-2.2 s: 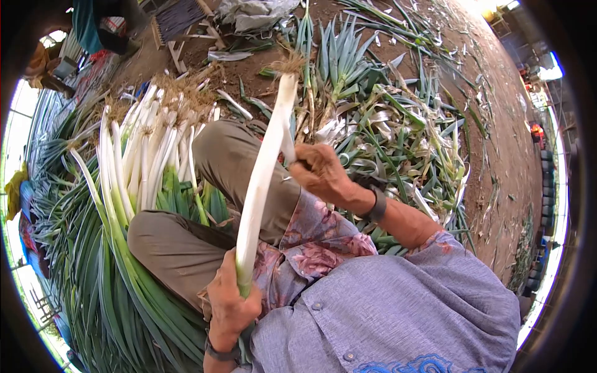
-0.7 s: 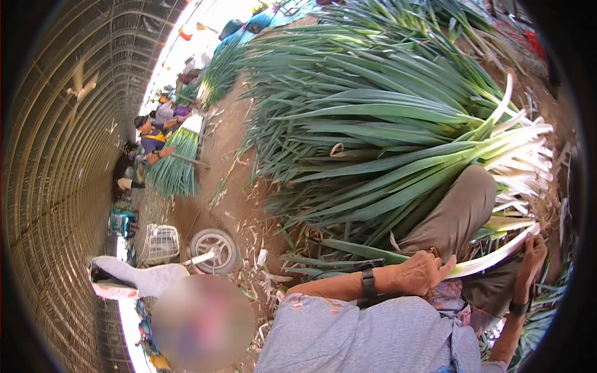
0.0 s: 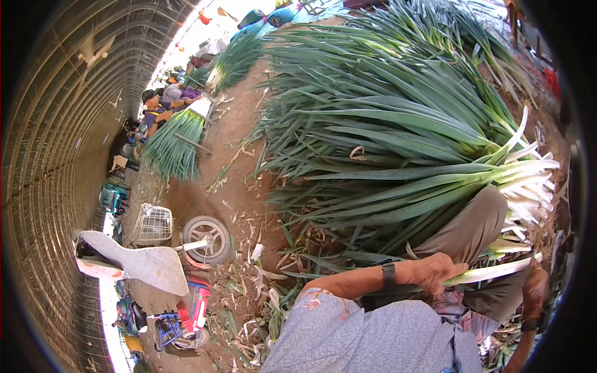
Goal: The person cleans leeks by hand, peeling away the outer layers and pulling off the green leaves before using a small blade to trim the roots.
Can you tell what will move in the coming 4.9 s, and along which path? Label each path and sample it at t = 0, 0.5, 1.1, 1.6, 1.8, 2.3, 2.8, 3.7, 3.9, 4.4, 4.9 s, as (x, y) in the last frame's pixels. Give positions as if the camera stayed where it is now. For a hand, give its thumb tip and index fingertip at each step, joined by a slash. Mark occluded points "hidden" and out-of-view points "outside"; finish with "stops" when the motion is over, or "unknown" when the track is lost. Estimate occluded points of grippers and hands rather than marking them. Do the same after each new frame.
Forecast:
thick white leek with roots: (487, 273) (488, 273) (487, 271) (486, 271) (487, 270) (487, 272) (489, 274) (490, 272) (492, 282) (515, 271) (515, 307)
left hand: (440, 286)/(460, 271) (438, 288)/(461, 273) (439, 288)/(458, 274) (440, 287)/(463, 272) (441, 288)/(463, 272) (442, 287)/(465, 271) (442, 288)/(466, 270) (442, 292)/(467, 274) (444, 295)/(469, 278) (469, 297)/(490, 277) (457, 320)/(483, 298)
right hand: (531, 270)/(536, 255) (536, 266)/(542, 253) (536, 271)/(542, 257) (536, 266)/(540, 254) (538, 265)/(543, 254) (559, 264)/(561, 259) (544, 263)/(542, 257) (540, 267)/(543, 254) (547, 284)/(549, 280) (542, 304)/(537, 305) (544, 308)/(546, 292)

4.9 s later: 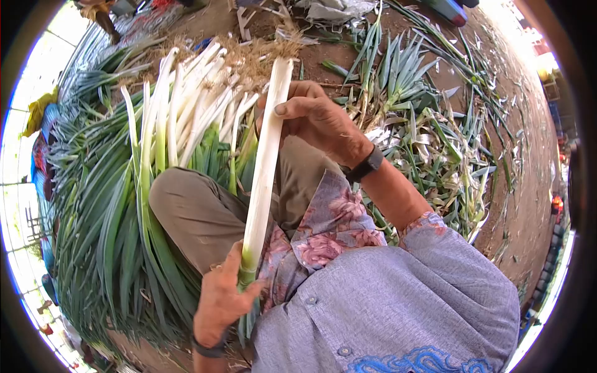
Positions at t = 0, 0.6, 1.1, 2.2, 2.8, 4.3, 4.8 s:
thick white leek with roots: (261, 186) (284, 189) (283, 217) (262, 199) (271, 193) (232, 165) (232, 169)
left hand: (262, 282)/(242, 242) (264, 287)/(242, 258) (261, 295)/(246, 271) (259, 281)/(242, 273) (261, 277)/(250, 263) (251, 271)/(237, 257) (251, 242)/(234, 230)
right hand: (281, 109)/(262, 103) (302, 132)/(280, 113) (294, 138)/(279, 125) (265, 137)/(263, 98) (280, 110)/(280, 99) (220, 209)/(233, 230) (249, 239)/(248, 233)

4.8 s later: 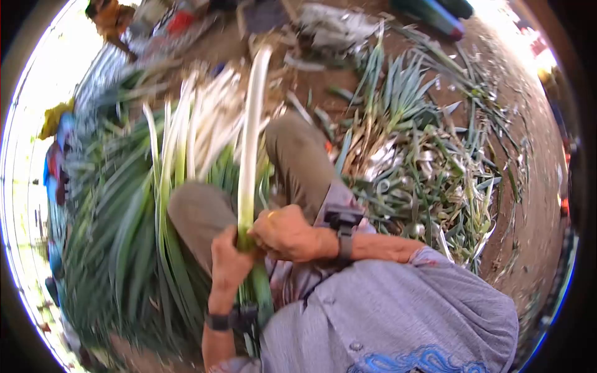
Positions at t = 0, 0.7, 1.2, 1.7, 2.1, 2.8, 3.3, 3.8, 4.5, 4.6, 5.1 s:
thick white leek with roots: (247, 177) (252, 175) (263, 155) (264, 151) (270, 150) (281, 154) (290, 163) (305, 159) (314, 155) (308, 153) (289, 128)
left hand: (262, 244)/(247, 233) (262, 236)/(246, 217) (268, 232)/(248, 216) (270, 234)/(250, 227) (273, 242)/(258, 220) (269, 266)/(262, 234) (269, 286)/(259, 256) (279, 259)/(271, 238) (266, 259)/(281, 239) (263, 254)/(279, 233) (251, 251)/(271, 203)
right hand: (260, 239)/(259, 232) (258, 200)/(249, 206) (256, 208)/(250, 211) (257, 214)/(265, 216) (266, 213)/(272, 212) (366, 147)/(371, 157) (376, 165)/(387, 176) (315, 187)/(319, 159) (275, 181)/(259, 188) (272, 178)/(259, 190) (280, 117)/(250, 146)

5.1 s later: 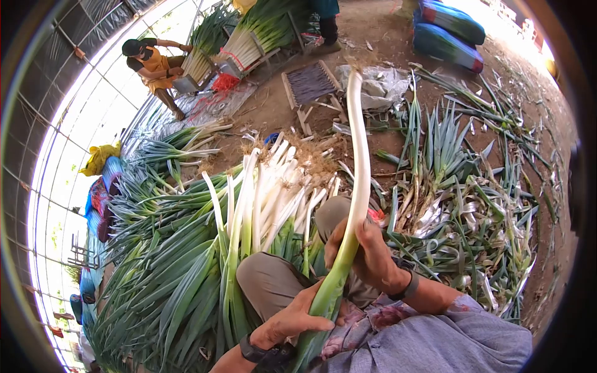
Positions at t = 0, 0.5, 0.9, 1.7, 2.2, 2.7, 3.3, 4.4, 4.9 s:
thick white leek with roots: (357, 214) (363, 213) (326, 211) (220, 230) (230, 233) stops
thin leek with dirty brown skin: hidden hidden hidden hidden (413, 196) (416, 199) hidden (289, 298) (316, 309)
left hand: (337, 326)/(348, 284) (331, 315)/(365, 290) (318, 315)/(334, 286) (236, 289)/(221, 266) (244, 281)/(220, 266) (267, 284)/(251, 270) (278, 288)/(258, 274) (292, 304)/(275, 280) (303, 299)/(300, 291)
right hand: (364, 223)/(335, 242) (371, 248)/(350, 256) (375, 252)/(372, 246) (432, 244)/(436, 241) (405, 208)/(412, 209) (416, 212)/(416, 211) (406, 194)/(404, 196) (290, 306)/(291, 309) (325, 308)/(326, 309)

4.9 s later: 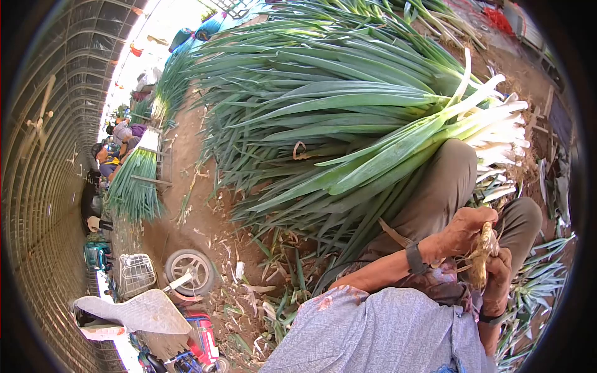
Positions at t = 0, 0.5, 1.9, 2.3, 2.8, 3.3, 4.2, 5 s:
thin leek with dirty brown skin: (483, 250) (445, 156) hidden (566, 248) (552, 275) (544, 281) (535, 278) (524, 278)
left hand: (491, 232)/(494, 224) (477, 180)/(475, 159) (556, 278)/(559, 272) (554, 250)/(554, 234) (539, 270)/(540, 259) (534, 270)/(539, 262) (533, 263)/(537, 263) (529, 236)/(535, 241)
right hand: (491, 260)/(486, 259) (528, 296)/(535, 294) unknown

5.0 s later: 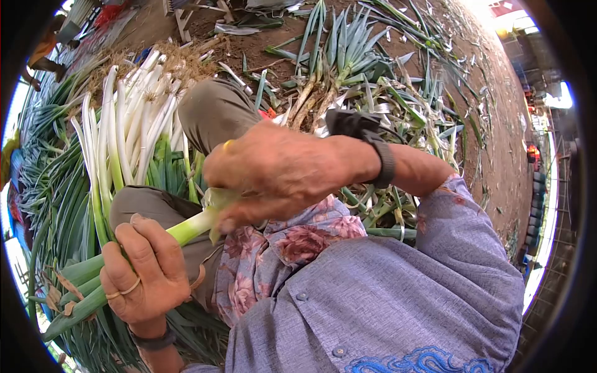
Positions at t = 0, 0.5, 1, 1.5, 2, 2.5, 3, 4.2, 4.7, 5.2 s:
thin leek with dirty brown skin: (203, 222) (176, 225) (198, 216) (216, 214) (173, 210) (219, 184) (180, 189) (206, 161) (216, 153) (212, 162)
left hand: (135, 225)/(135, 221) (100, 297)/(95, 285) (186, 305)/(169, 302) (240, 303)/(234, 295) (189, 251)/(206, 251) (223, 248)/(213, 227) (203, 236)/(199, 223) (215, 233)/(207, 221) (221, 235)/(206, 212) (212, 260)/(232, 247)
right hand: (234, 229)/(247, 187) (370, 80)/(367, 76) (242, 167)/(218, 166) (211, 227)/(214, 235) (278, 165)/(285, 183) (221, 228)/(220, 208) (306, 128)/(292, 140) (240, 149)/(256, 149) (224, 152)/(218, 162) (251, 120)/(243, 130)

